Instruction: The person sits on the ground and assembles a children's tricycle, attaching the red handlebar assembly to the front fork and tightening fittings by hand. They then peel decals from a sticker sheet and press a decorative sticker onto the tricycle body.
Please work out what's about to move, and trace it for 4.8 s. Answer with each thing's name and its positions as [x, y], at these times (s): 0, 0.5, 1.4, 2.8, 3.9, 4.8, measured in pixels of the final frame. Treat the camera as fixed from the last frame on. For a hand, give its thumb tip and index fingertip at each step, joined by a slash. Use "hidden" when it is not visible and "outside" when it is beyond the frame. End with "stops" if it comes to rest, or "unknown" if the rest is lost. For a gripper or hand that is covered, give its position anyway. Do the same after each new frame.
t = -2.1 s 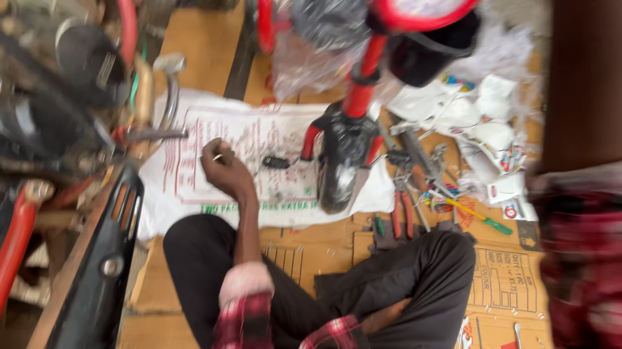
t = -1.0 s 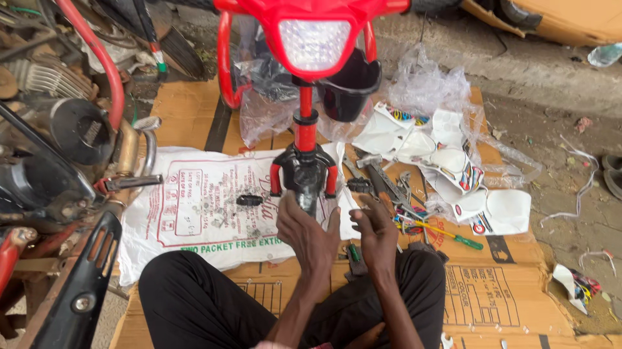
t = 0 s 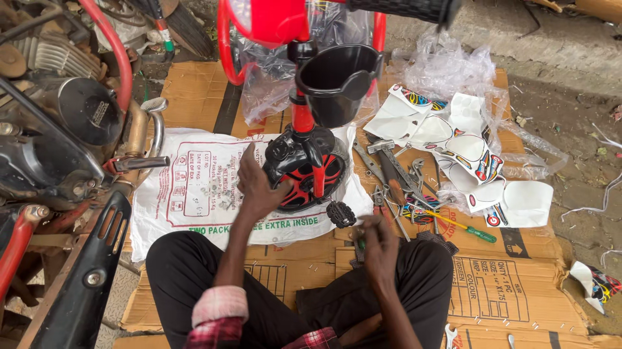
red and black children's tricycle: [303, 114] [299, 110] [293, 100] [294, 110] [286, 110] [288, 116]
small silver bolt: hidden [378, 72] [368, 52] hidden [314, 90] [306, 85]
left hand: [294, 182]/[253, 142] [317, 136]/[285, 106] [300, 112]/[271, 85] [445, 37]/[376, 4] [442, 35]/[384, 14] [456, 34]/[385, 4]
right hand: [368, 221]/[361, 224] [291, 105]/[373, 58] [324, 97]/[359, 68] [354, 69]/[357, 43] [312, 96]/[317, 88] [310, 91]/[310, 84]

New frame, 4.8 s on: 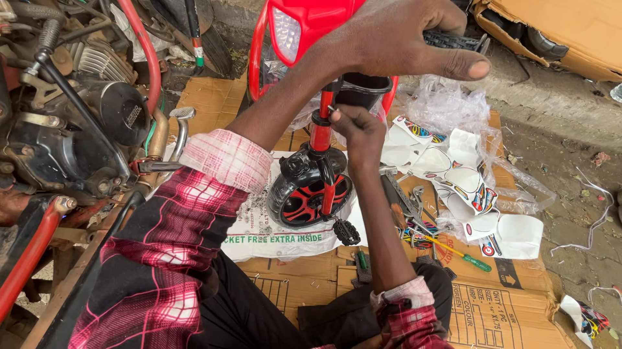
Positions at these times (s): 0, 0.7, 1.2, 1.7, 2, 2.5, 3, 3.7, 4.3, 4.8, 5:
left hand: [477, 80]/[417, 51] [476, 76]/[422, 44] [471, 77]/[427, 51] [476, 77]/[428, 50] [476, 80]/[418, 53] [479, 83]/[421, 56] [471, 78]/[416, 49] [472, 79]/[426, 52] [475, 80]/[439, 55] [475, 81]/[432, 55] [473, 78]/[422, 51]

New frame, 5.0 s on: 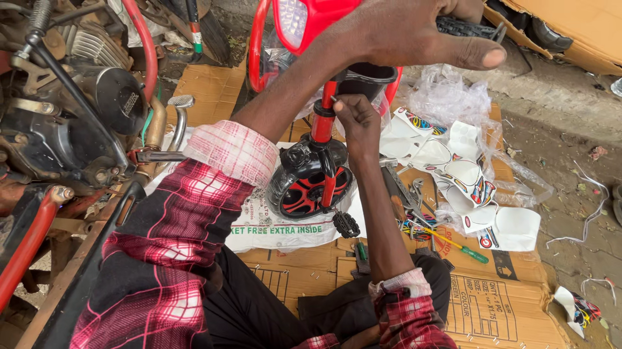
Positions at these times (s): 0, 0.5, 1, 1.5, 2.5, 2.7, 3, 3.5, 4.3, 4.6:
left hand: [488, 66]/[434, 38] [488, 67]/[436, 40] [489, 66]/[439, 40] [492, 69]/[435, 43] [490, 67]/[444, 44] [482, 60]/[426, 40] [488, 58]/[451, 31] [314, 87]/[321, 85] [322, 98]/[331, 82] [321, 100]/[328, 82]

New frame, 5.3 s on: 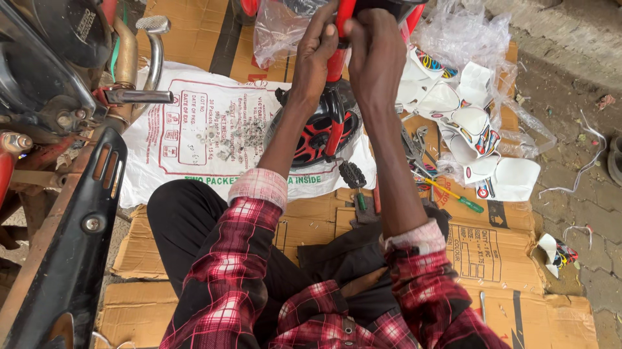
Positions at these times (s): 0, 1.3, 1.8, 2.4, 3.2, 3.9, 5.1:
red and black children's tricycle: [335, 63] [336, 62] [336, 62] [336, 63] [342, 61] [362, 65] [352, 78]
red-handled pliers: hidden hidden [382, 190] [382, 190] [382, 190] [382, 190] [395, 173]
small silver bolt: hidden hidden [347, 25] [351, 23] [361, 23] hidden hidden
left hand: [334, 27]/outside [335, 26]/outside [333, 26]/outside [334, 25]/outside [344, 5]/[350, 17] [365, 29]/[363, 23] [344, 39]/[336, 54]
right hand: [353, 23]/[360, 24] [349, 28]/[355, 25] [348, 29]/[357, 24] [354, 40]/[364, 33] [349, 160]/[352, 155] [387, 78]/[388, 69] [381, 174]/[391, 173]

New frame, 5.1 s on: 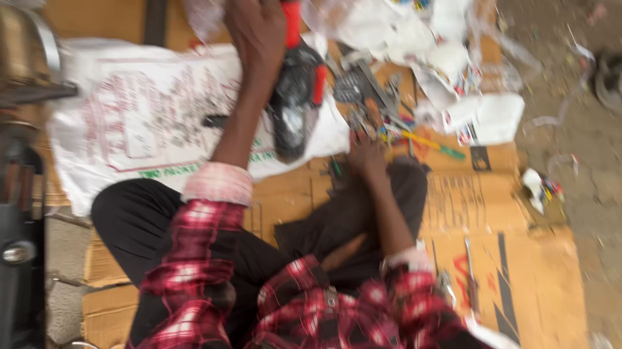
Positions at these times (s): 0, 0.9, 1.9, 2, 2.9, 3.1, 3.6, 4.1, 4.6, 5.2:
red and black children's tricycle: [291, 27] [291, 16] [291, 17] [287, 16] [298, 8] [292, 15] [296, 44] [300, 49] [307, 10] [293, 8]
red-handled pliers: [362, 131] [393, 35] [375, 110] [368, 136] [330, 167] stops
left hand: outside outside [271, 1]/outside [253, 43]/[238, 23] [283, 146]/[282, 149] [289, 144]/[280, 147] [240, 143]/[242, 140] [211, 153]/[195, 143] [220, 144]/[217, 139] [214, 135]/[213, 134]
right hand: [349, 133]/[361, 129] [356, 71]/[387, 34] [346, 122]/[379, 105] [348, 142]/[370, 132] [328, 105]/[345, 67] [326, 102]/[339, 63] [330, 95]/[335, 61] [332, 96]/[347, 64] [338, 97]/[353, 66] [344, 108]/[355, 88]

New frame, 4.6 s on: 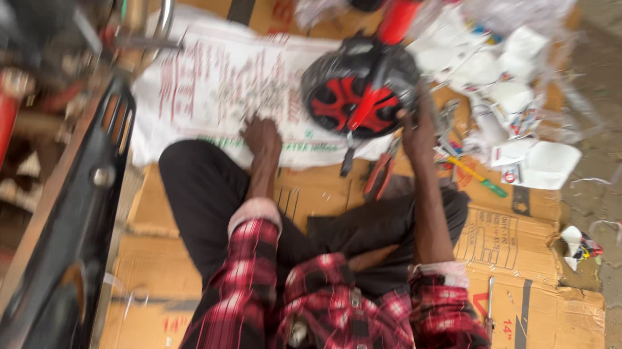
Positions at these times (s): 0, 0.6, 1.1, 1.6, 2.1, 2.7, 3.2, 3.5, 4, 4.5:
red and black children's tricycle: [396, 24] [390, 20] [390, 20] [388, 21] [385, 25] [384, 29] [384, 28] [382, 28] [382, 29] [388, 20]
small metal nut: hidden hidden [342, 124] [422, 3] hidden hidden hidden hidden hidden hidden
left hand: [273, 130]/[271, 126] [272, 121]/[271, 120] [341, 120]/[338, 110] [370, 105]/[372, 18] [383, 101]/[368, 13] [385, 102]/[368, 17] [385, 100]/[369, 14] [388, 101]/[373, 12] [388, 101]/[370, 18] [373, 92]/[376, 44]
right hand: [399, 111]/[422, 84] [408, 122]/[424, 105] [358, 136]/[349, 118] [421, 12]/outside outside outside outside [399, 5]/outside [405, 2]/outside [383, 43]/[419, 3]

